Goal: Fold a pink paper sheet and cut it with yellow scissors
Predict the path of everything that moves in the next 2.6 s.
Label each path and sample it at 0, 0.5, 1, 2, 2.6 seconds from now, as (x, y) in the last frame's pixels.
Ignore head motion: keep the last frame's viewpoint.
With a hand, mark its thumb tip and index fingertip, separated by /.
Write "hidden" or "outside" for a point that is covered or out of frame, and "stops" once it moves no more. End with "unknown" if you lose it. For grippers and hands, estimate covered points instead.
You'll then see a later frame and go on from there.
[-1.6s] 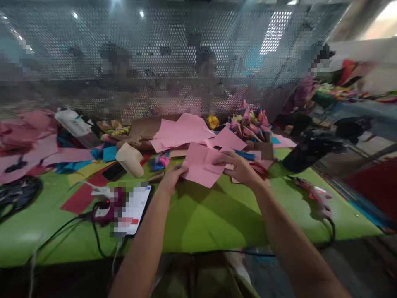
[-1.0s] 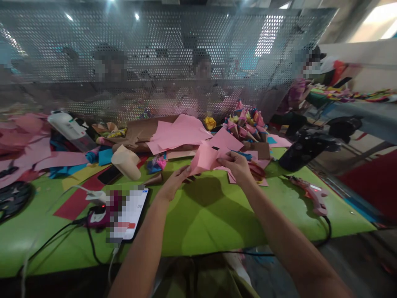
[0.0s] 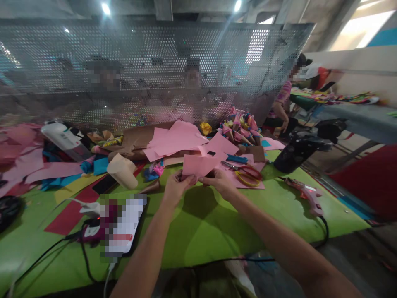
creased pink paper square: (198, 166) (200, 167) (202, 164) (210, 162) (203, 168)
left hand: (197, 176)/(193, 172) (198, 178)/(193, 174) (197, 175)/(195, 177) (202, 187)/(204, 182) (194, 176)/(201, 181)
right hand: (198, 180)/(201, 177) (220, 159)/(222, 162) (216, 161)/(217, 164) (216, 166)/(222, 167) (218, 162)/(219, 163)

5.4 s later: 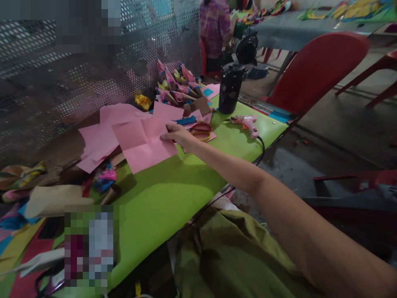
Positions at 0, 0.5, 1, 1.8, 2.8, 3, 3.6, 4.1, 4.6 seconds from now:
creased pink paper square: (146, 142) (145, 141) (147, 146) (148, 152) (156, 149) (151, 149) (157, 155) (159, 152) (163, 161)
right hand: (159, 139)/(160, 133) (159, 138)/(160, 133) (158, 141)/(159, 136) (157, 147)/(157, 140) (159, 136)/(158, 135) (158, 138)/(159, 124) (159, 145)/(161, 139) (166, 138)/(168, 133) (159, 142)/(158, 141)

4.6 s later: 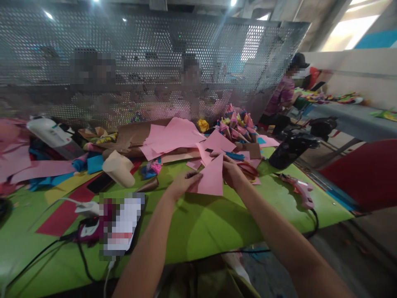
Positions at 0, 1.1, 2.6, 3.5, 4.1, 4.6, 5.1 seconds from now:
creased pink paper square: (210, 178) (200, 165) (200, 164) (204, 165) (207, 169) (207, 173) (209, 165)
left hand: (202, 174)/(203, 175) (191, 165)/(191, 171) (189, 167)/(189, 170) (194, 171)/(193, 169) (194, 170)/(196, 168) (194, 169)/(196, 168) (202, 173)/(203, 163)
right hand: (216, 161)/(214, 160) (211, 162)/(212, 159) (212, 161)/(211, 157) (208, 165)/(209, 168) (206, 166)/(207, 171) (202, 172)/(204, 174) (206, 166)/(206, 170)

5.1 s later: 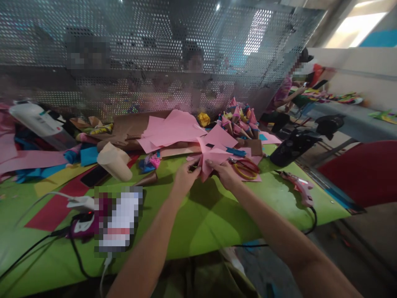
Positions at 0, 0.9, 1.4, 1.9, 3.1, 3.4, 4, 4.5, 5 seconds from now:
left hand: (203, 168)/(204, 158) (202, 170)/(205, 159) (201, 173)/(206, 160) (201, 175)/(207, 159) (193, 170)/(197, 157) (191, 168)/(194, 153) (193, 170)/(201, 156) (196, 166)/(195, 159) (193, 164)/(195, 160)
right hand: (207, 162)/(206, 165) (206, 162)/(208, 166) (207, 161)/(207, 165) (207, 160)/(208, 164) (212, 158)/(212, 156) (214, 155)/(218, 149) (207, 164)/(206, 164) (212, 160)/(212, 160) (211, 160)/(212, 160)

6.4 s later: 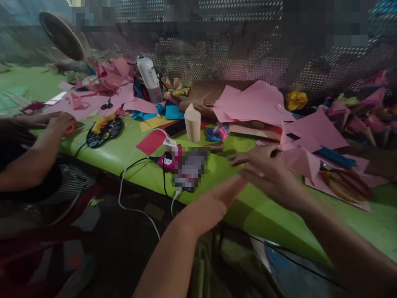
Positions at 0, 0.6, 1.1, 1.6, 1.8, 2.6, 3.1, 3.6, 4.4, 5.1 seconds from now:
creased pink paper square: (297, 155) (298, 155) (294, 148) (300, 150) (299, 147) (288, 152) (286, 150) (293, 141) (294, 141) (296, 143)
right hand: (243, 169)/(234, 165) (212, 179)/(205, 177) (297, 142)/(299, 132) (309, 144)/(307, 147) (314, 142)/(310, 145) (291, 149)/(289, 148) (291, 146)/(288, 144) (307, 140)/(297, 144) (294, 145)/(288, 143) (299, 142)/(290, 142)

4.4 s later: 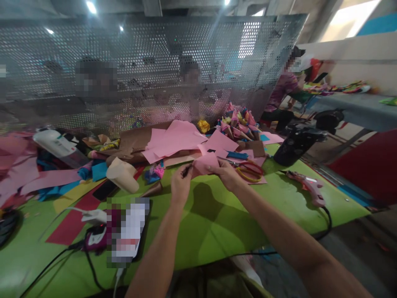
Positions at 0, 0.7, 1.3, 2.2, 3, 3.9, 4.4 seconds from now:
creased pink paper square: (206, 164) (208, 164) (206, 166) (206, 169) (206, 172) (196, 170) (197, 172)
left hand: (192, 169)/(195, 166) (195, 172)/(200, 165) (193, 170)/(196, 164) (196, 175)/(201, 166) (196, 177)/(202, 168) (186, 163)/(186, 164) (189, 164)/(186, 167)
right hand: (205, 168)/(204, 166) (206, 165)/(205, 165) (203, 167)/(202, 159) (203, 166)/(201, 168) (202, 168)/(201, 169) (212, 158)/(210, 156) (210, 166)/(208, 163)

